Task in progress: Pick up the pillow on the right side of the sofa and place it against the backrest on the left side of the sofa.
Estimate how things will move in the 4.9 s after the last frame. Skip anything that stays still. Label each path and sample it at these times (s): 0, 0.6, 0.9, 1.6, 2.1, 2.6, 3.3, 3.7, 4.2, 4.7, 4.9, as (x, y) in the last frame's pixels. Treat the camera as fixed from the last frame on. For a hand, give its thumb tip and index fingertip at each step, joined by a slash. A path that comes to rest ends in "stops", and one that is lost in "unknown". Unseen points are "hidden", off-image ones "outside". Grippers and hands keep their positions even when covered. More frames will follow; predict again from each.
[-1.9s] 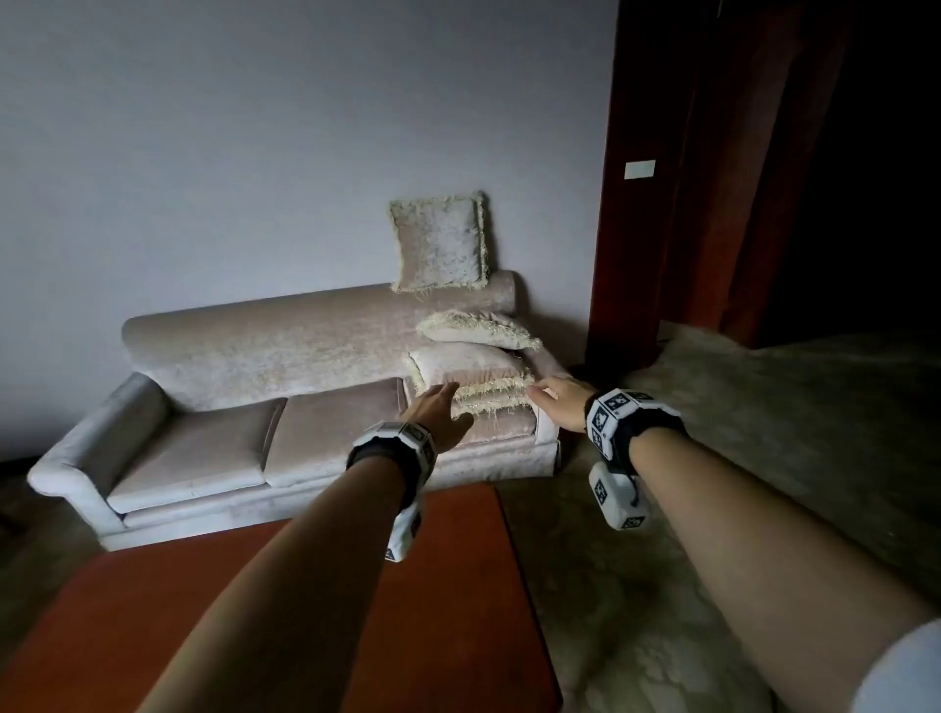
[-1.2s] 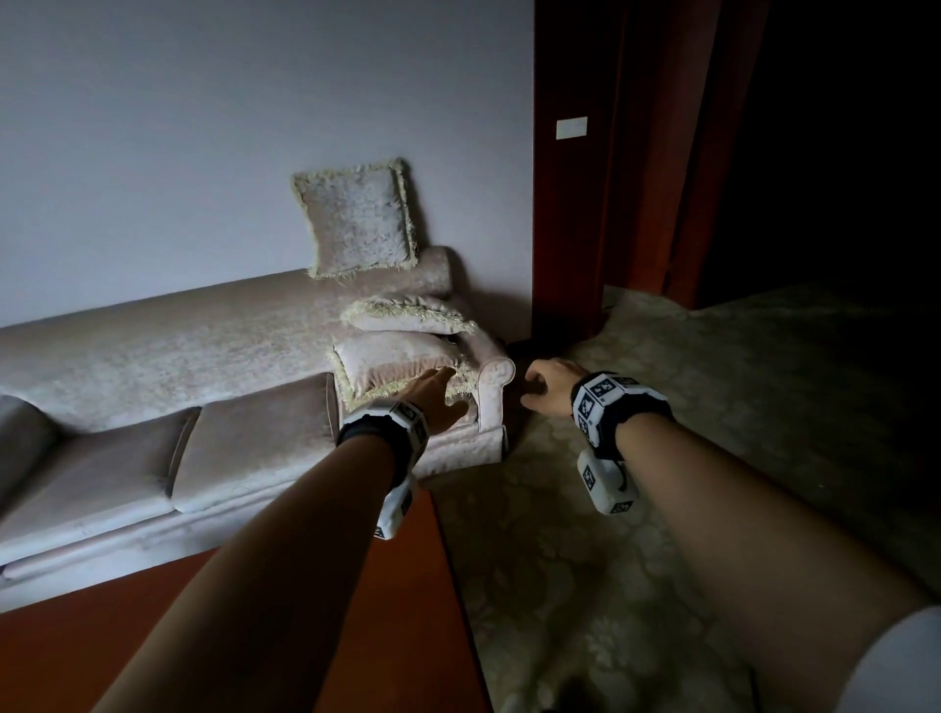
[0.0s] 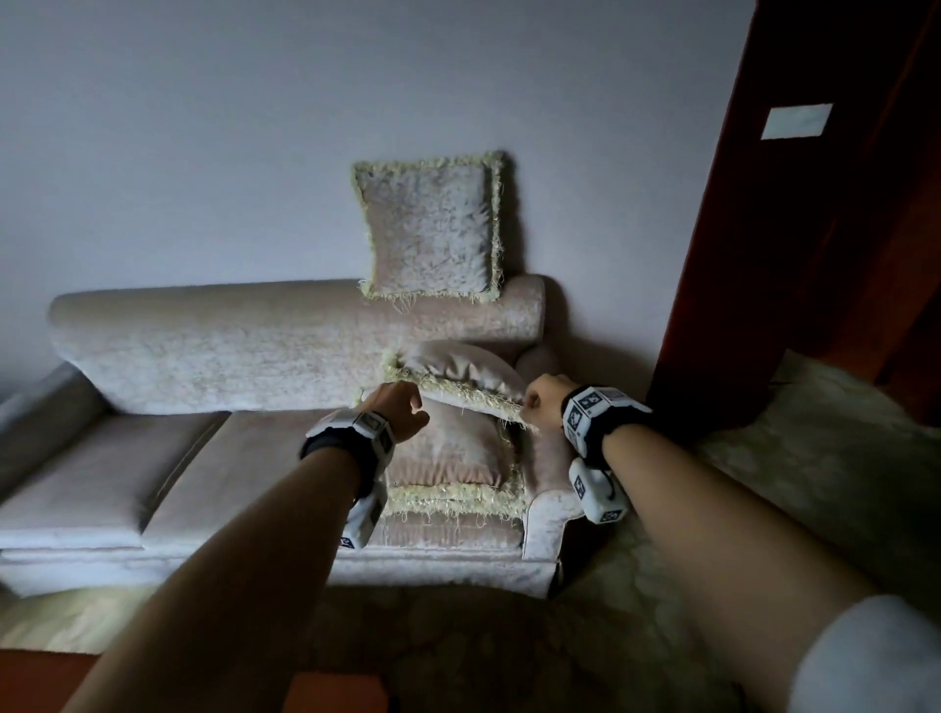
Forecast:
beige fringed velvet pillow: (459, 376) (459, 376) (459, 376) (459, 376) (449, 374) (448, 348) (437, 312) (426, 291) (388, 289) (285, 325) (262, 334)
left hand: (424, 412)/(419, 408) (419, 346)/(414, 332) (424, 328)/(421, 308) (437, 377)/(435, 348) (434, 377)/(444, 352) (429, 325)/(432, 318) (407, 274)/(406, 269) (386, 255)/(384, 253) (337, 245)/(336, 246) (223, 280)/(221, 276) (193, 293)/(194, 282)
right hand: (523, 414)/(532, 425) (486, 346)/(488, 348) (473, 328)/(477, 327) (464, 363)/(464, 347) (457, 371)/(463, 361) (461, 343)/(470, 322) (470, 285)/(470, 283) (461, 240)/(447, 247) (421, 229)/(404, 226) (313, 252)/(296, 252) (288, 264)/(275, 262)

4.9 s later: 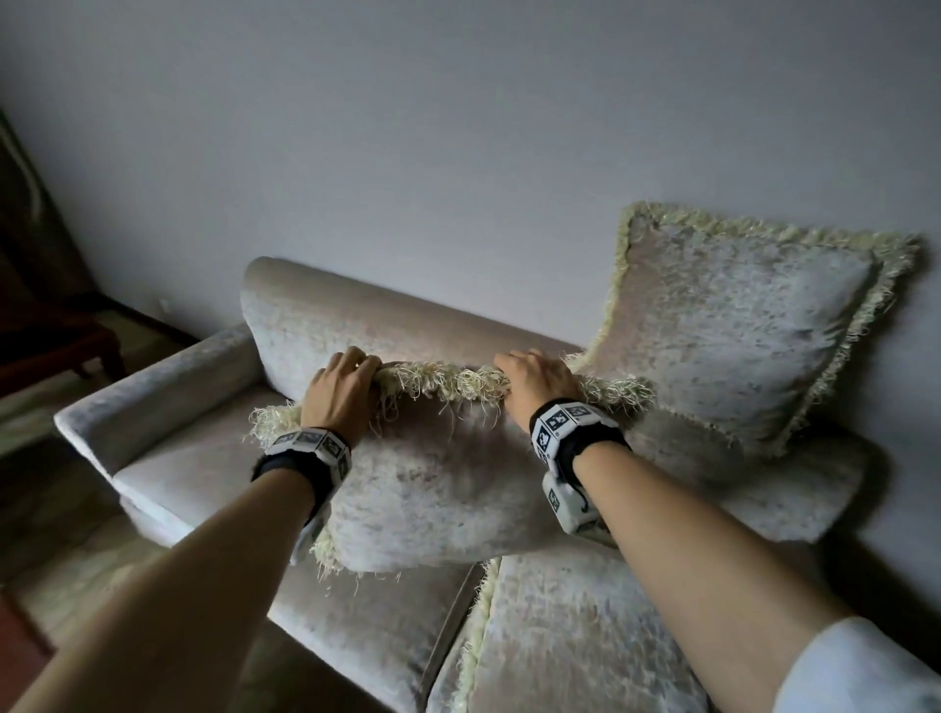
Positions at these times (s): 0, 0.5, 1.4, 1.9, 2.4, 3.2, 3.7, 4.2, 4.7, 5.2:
beige fringed velvet pillow: (438, 468) (416, 450) (275, 403) (239, 390) (236, 335) (239, 340) (254, 329) (265, 342) (278, 354) (278, 354)
left hand: (368, 389)/(375, 372) (347, 378)/(351, 374) (232, 337)/(228, 339) (195, 323)/(192, 327) (197, 288)/(198, 291) (223, 282)/(224, 287) (235, 277)/(235, 282) (247, 301)/(258, 294) (253, 336)/(272, 320) (240, 355)/(256, 346)
right hand: (522, 387)/(503, 378) (487, 378)/(479, 373) (341, 361)/(333, 357) (290, 332)/(285, 326) (280, 304)/(279, 303) (274, 302)/(276, 304) (279, 297)/(289, 298) (277, 311)/(288, 308) (249, 343)/(271, 333) (270, 356)/(288, 342)

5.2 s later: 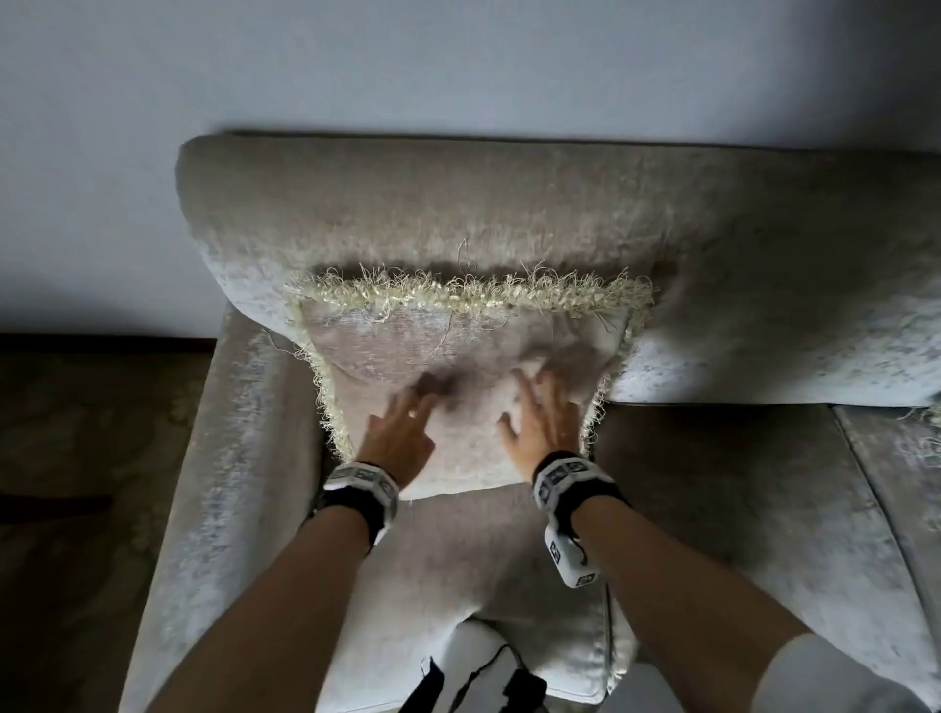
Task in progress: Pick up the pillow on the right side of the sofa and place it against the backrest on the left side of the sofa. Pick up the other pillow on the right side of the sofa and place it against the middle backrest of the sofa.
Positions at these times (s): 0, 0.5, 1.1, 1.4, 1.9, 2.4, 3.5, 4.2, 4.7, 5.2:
left hand: (422, 446)/(431, 404) (396, 446)/(399, 408) (495, 422)/(487, 374) (613, 455)/(586, 385) outside outside outside outside outside outside
right hand: (502, 419)/(512, 370) (570, 419)/(593, 379) (635, 426)/(640, 381) (772, 473)/(781, 393) outside outside outside outside outside outside

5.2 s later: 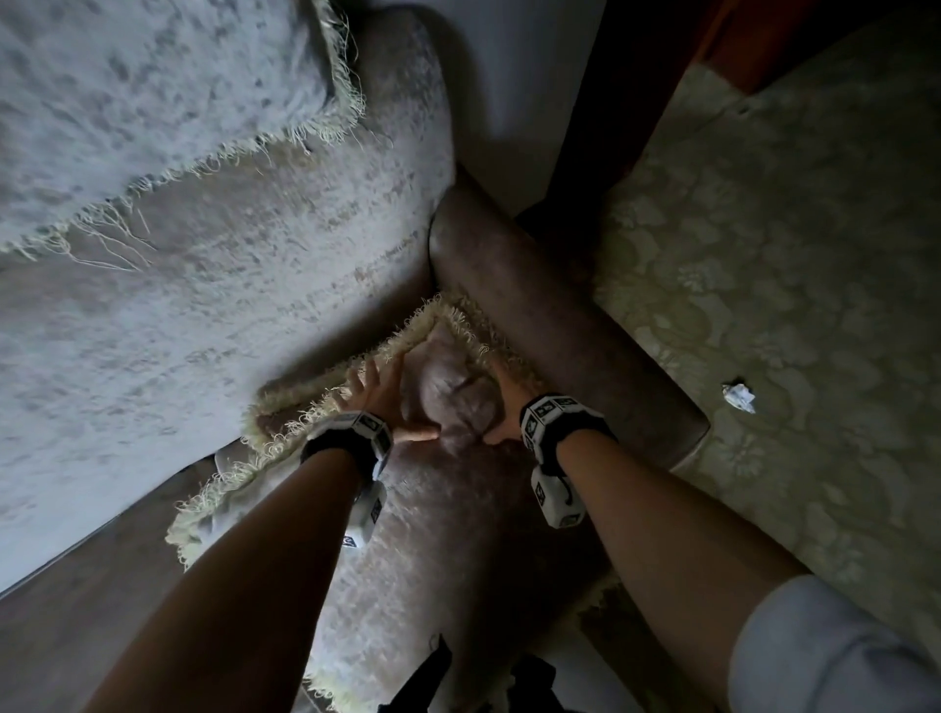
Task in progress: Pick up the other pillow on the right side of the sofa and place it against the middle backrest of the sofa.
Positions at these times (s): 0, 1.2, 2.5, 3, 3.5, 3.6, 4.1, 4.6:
pinkish-beige fringed pillow: (434, 529) (219, 561) outside outside outside outside outside outside
left hand: (440, 438)/(399, 351) (9, 624)/outside outside outside outside outside outside outside
right hand: (487, 443)/(493, 354) (141, 491)/(177, 370) outside outside outside outside outside outside

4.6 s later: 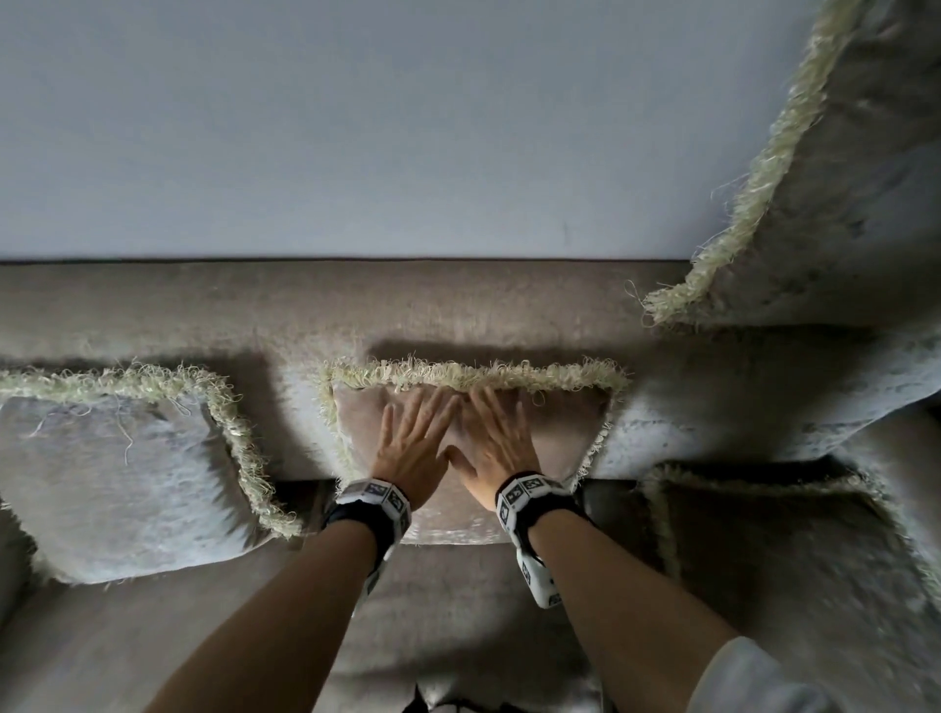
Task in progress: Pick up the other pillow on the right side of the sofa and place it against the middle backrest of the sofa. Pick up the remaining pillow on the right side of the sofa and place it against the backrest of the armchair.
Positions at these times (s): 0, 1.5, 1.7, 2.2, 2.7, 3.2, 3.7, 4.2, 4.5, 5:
left hand: (450, 447)/(454, 394) (444, 539)/(470, 502) (395, 516)/(406, 477) (434, 516)/(442, 470) (544, 554)/(550, 495) (762, 576)/(740, 510) (850, 583)/(816, 519) (806, 539)/(779, 492) (774, 521)/(757, 477) (751, 528)/(734, 475)
right hand: (449, 447)/(459, 394) (473, 534)/(462, 496) (520, 517)/(518, 481) (567, 510)/(567, 464) (683, 564)/(680, 511) (887, 611)/(873, 545) outside/(931, 543) (881, 544)/(863, 495) (832, 529)/(812, 485) (807, 540)/(778, 480)

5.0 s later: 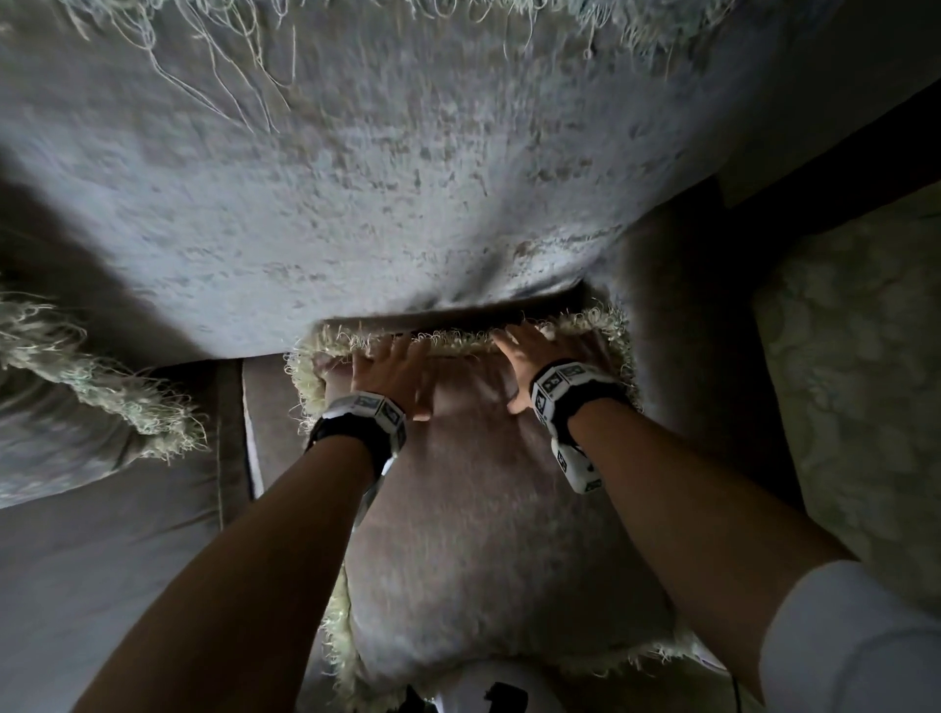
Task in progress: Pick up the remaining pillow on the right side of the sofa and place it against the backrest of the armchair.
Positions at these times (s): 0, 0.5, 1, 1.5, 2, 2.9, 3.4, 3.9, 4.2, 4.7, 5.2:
pinkish-beige fringed pillow: (485, 500) (494, 497) (505, 541) (518, 591) outside (419, 406) (361, 441) stops
left hand: (431, 411)/(426, 334) (441, 428)/(424, 378) (450, 460)/(416, 430) (450, 473)/(399, 437) (425, 494)/(376, 446) (329, 314)/(346, 201) (449, 364)/(456, 261) (324, 355)/(273, 292) (372, 457)/(397, 385) (268, 333)/(266, 239) unknown
right hand: (510, 412)/(496, 329) (517, 411)/(517, 344) (540, 429)/(552, 345) (549, 437)/(575, 331) (602, 436)/(650, 374) (586, 284)/(566, 213) (364, 362)/(350, 267) (565, 318)/(607, 266) (434, 421)/(420, 358) (565, 281)/(579, 206) unknown

